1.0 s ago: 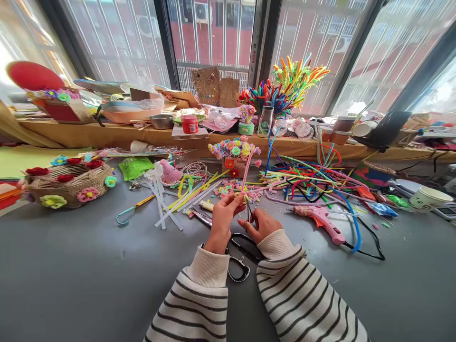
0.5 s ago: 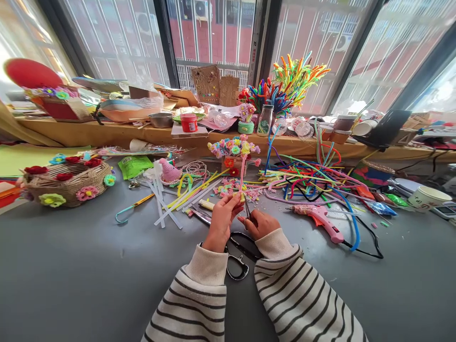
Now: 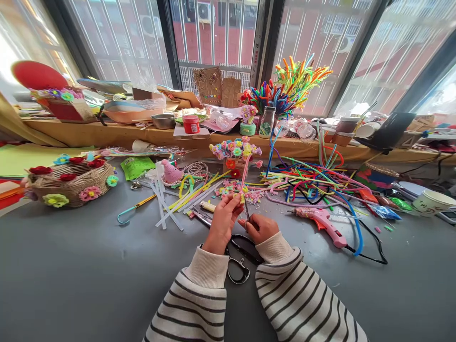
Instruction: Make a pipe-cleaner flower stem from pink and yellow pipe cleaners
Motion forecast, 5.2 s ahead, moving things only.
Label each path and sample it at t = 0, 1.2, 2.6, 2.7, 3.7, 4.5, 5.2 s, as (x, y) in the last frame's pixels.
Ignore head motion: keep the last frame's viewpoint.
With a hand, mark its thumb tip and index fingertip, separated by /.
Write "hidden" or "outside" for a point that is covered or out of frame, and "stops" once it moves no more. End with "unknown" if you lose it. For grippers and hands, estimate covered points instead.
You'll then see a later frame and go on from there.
pink pipe-cleaner stem with yellow flower: (243, 183) (246, 183) (247, 184) (247, 184) (249, 184) (255, 189) (249, 184)

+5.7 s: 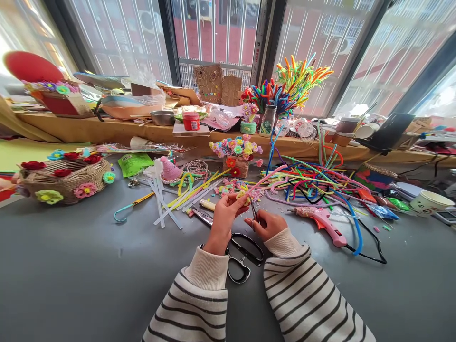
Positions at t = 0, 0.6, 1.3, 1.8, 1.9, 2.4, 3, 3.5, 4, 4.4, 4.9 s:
pink pipe-cleaner stem with yellow flower: (254, 187) (255, 191) (258, 194) (258, 194) (258, 194) (257, 196) stops

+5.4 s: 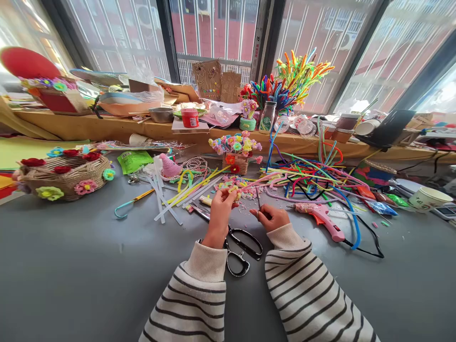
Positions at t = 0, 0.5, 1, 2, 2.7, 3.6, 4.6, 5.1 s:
pink pipe-cleaner stem with yellow flower: (244, 185) (235, 180) (250, 203) (257, 197) (263, 202) (263, 205) (265, 199) (248, 215)
small metal scissors: (259, 203) (269, 208) (268, 209) (264, 211) stops
left hand: (237, 192)/(233, 191) (238, 194)/(231, 192) (255, 206)/(244, 198) (248, 200)/(245, 195) (251, 198)/(248, 194) (246, 195)/(250, 195) (255, 202)/(253, 192) (244, 192)/(245, 190)
right hand: (252, 212)/(261, 221) (268, 214)/(269, 213) (256, 204)/(256, 205) (273, 197)/(270, 197) (263, 200)/(261, 201) (259, 203)/(258, 203) (266, 198)/(268, 205) (253, 207)/(253, 204)

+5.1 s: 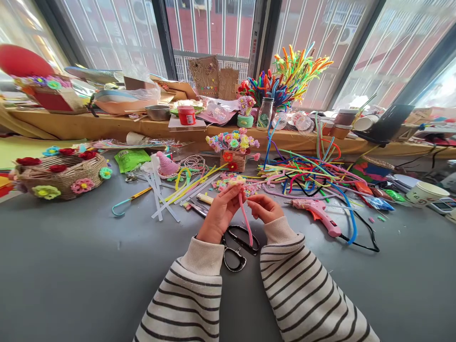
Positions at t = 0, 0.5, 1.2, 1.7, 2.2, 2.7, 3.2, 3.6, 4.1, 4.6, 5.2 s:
pink pipe-cleaner stem with yellow flower: (244, 211) (248, 214) (247, 217) (247, 212) (258, 200) (259, 191) (257, 186) (255, 189) (254, 195) (252, 189) (247, 187)
left hand: (240, 188)/(242, 186) (254, 202)/(257, 202) (254, 206)/(253, 206) (255, 203)/(251, 206) (257, 202)/(256, 201) (255, 198)/(257, 189) (255, 199)/(258, 192) stops
right hand: (250, 203)/(249, 200) (260, 199)/(260, 197) (259, 200)/(260, 203) (263, 197)/(260, 199) (263, 197)/(260, 198) (267, 194)/(268, 193) (262, 198)/(259, 197) (261, 199)/(259, 199) (259, 201)/(258, 205) (260, 199)/(258, 201) (259, 200)/(256, 200)

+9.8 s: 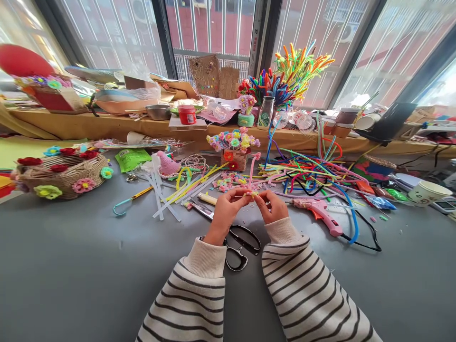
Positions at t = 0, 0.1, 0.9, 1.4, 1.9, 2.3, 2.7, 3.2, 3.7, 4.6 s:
pink pipe-cleaner stem with yellow flower: (251, 184) (251, 185) (260, 193) (258, 202) (262, 191) (263, 193) (263, 193) (257, 196) (260, 194) (262, 213)
left hand: (254, 198)/(252, 193) (253, 198)/(252, 194) (256, 201)/(254, 195) (254, 199)/(253, 199) (260, 202)/(258, 195) (257, 202)/(257, 198) (260, 200)/(260, 194) (258, 202)/(261, 199) (256, 202)/(259, 197) (263, 221)/(258, 223)
right hand: (256, 197)/(257, 201) (256, 197)/(257, 200) (258, 197)/(257, 202) (260, 198)/(260, 205) (265, 199)/(263, 202) (262, 198)/(261, 203) (265, 198)/(264, 201) (261, 198)/(261, 201) (268, 191)/(263, 198) (264, 194)/(260, 198)

